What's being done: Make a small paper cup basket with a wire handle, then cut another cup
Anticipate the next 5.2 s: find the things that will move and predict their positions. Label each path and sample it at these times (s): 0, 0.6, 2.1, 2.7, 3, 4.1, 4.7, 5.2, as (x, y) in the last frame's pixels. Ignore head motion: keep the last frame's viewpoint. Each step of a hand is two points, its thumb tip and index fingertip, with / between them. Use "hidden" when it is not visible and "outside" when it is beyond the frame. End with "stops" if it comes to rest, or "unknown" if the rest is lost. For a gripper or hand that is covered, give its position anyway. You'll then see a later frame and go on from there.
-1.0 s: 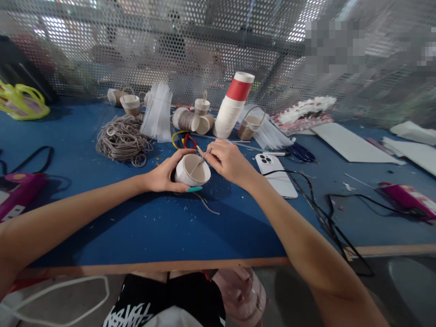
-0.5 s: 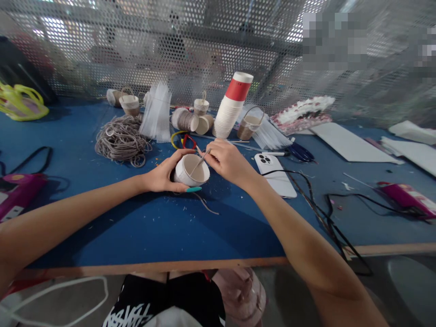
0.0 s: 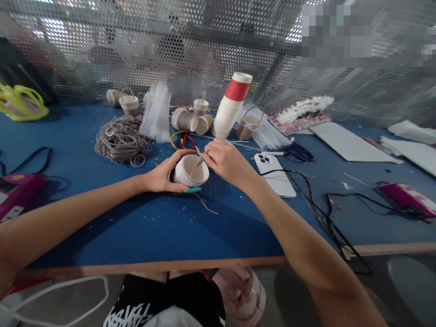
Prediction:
small paper cup basket with handle: (192, 172) (192, 173) (192, 172) (192, 172) (187, 167) (183, 157) stops
blue hot glue gun: hidden hidden hidden hidden (224, 161) (243, 145) (239, 149) (232, 150)
right hand: (199, 152)/(201, 159) (200, 152)/(201, 157) (200, 151)/(201, 158) (200, 153)/(207, 160) (215, 151)/(219, 146) (228, 157)/(232, 152) (224, 161)/(228, 158) (218, 164)/(224, 159)

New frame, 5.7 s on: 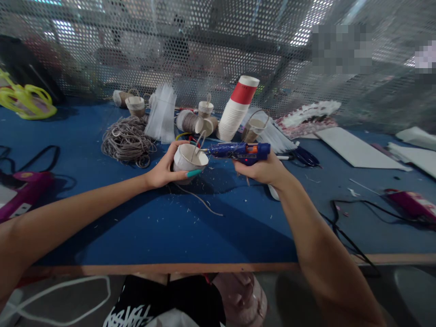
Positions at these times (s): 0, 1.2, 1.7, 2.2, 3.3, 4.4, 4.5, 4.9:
blue hot glue gun: (242, 153) (241, 153) (240, 154) (241, 153) (240, 154) (250, 149) (246, 148) (225, 161)
left hand: (190, 175)/(190, 145) (191, 176)/(189, 145) (190, 176)/(190, 145) (190, 176)/(190, 145) (190, 176)/(190, 145) (190, 174)/(187, 143) (190, 172)/(184, 140) (187, 170)/(181, 140)
right hand: (230, 163)/(239, 163) (233, 165)/(246, 164) (234, 166)/(244, 165) (235, 165)/(246, 165) (235, 166)/(244, 165) (238, 158)/(248, 158) (235, 155)/(245, 155) (215, 172)/(227, 153)

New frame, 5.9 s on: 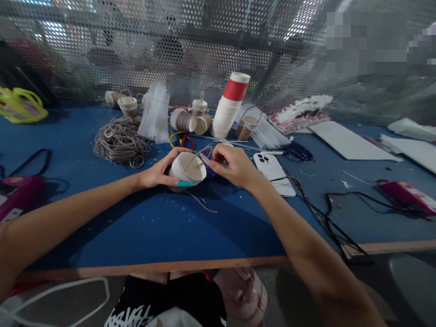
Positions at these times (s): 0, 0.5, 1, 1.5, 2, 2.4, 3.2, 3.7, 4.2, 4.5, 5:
right hand: (206, 161)/(216, 163) (205, 157)/(212, 169) (205, 157)/(209, 167) (205, 156)/(208, 167) (205, 156)/(210, 169) (206, 156)/(209, 168) stops

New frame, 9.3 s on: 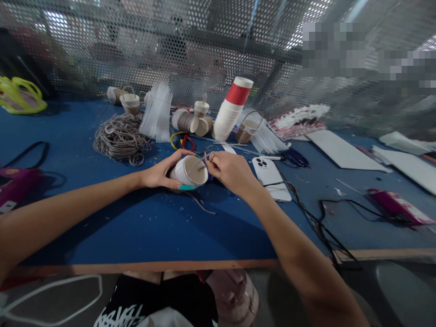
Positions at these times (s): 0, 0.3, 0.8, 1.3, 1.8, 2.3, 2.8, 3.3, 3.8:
small paper cup basket with handle: (189, 173) (189, 173) (190, 173) (189, 173) (189, 173) (190, 172) (188, 170) (179, 147) (177, 146)
left hand: (184, 190)/(195, 157) (185, 189)/(195, 158) (185, 189)/(195, 158) (184, 190)/(195, 158) (185, 190)/(195, 158) (185, 190)/(195, 158) (184, 184)/(192, 155) (184, 163)/(173, 133) (183, 160)/(166, 131)
right hand: (205, 158)/(207, 166) (205, 159)/(207, 166) (206, 159)/(207, 166) (206, 158)/(208, 167) (206, 159)/(207, 166) (206, 158)/(208, 166) (203, 164)/(210, 164) (223, 150)/(208, 147) (176, 106)/(189, 127)

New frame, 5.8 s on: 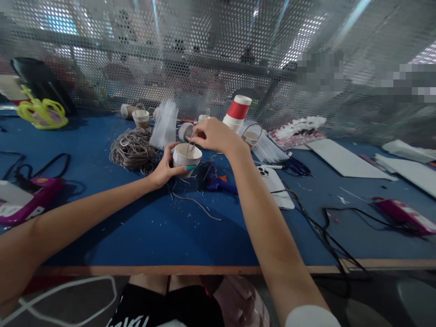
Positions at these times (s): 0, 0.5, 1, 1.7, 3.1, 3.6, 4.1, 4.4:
small paper cup basket with handle: (187, 158) (185, 157) (185, 156) (179, 148) (192, 127) (186, 133) (188, 126) (176, 136)
left hand: (188, 169)/(180, 145) (186, 166)/(177, 144) (186, 165)/(177, 144) (183, 166)/(172, 134) (168, 145)/(159, 124) (169, 137)/(164, 121) (159, 127)/(160, 120) (166, 137)/(153, 114)
right hand: (191, 138)/(195, 141) (191, 137)/(193, 139) (191, 138)/(193, 140) (194, 167)/(178, 129) (183, 138)/(186, 113) (181, 151)/(181, 123) (185, 141)/(190, 119) (166, 145)/(182, 129)

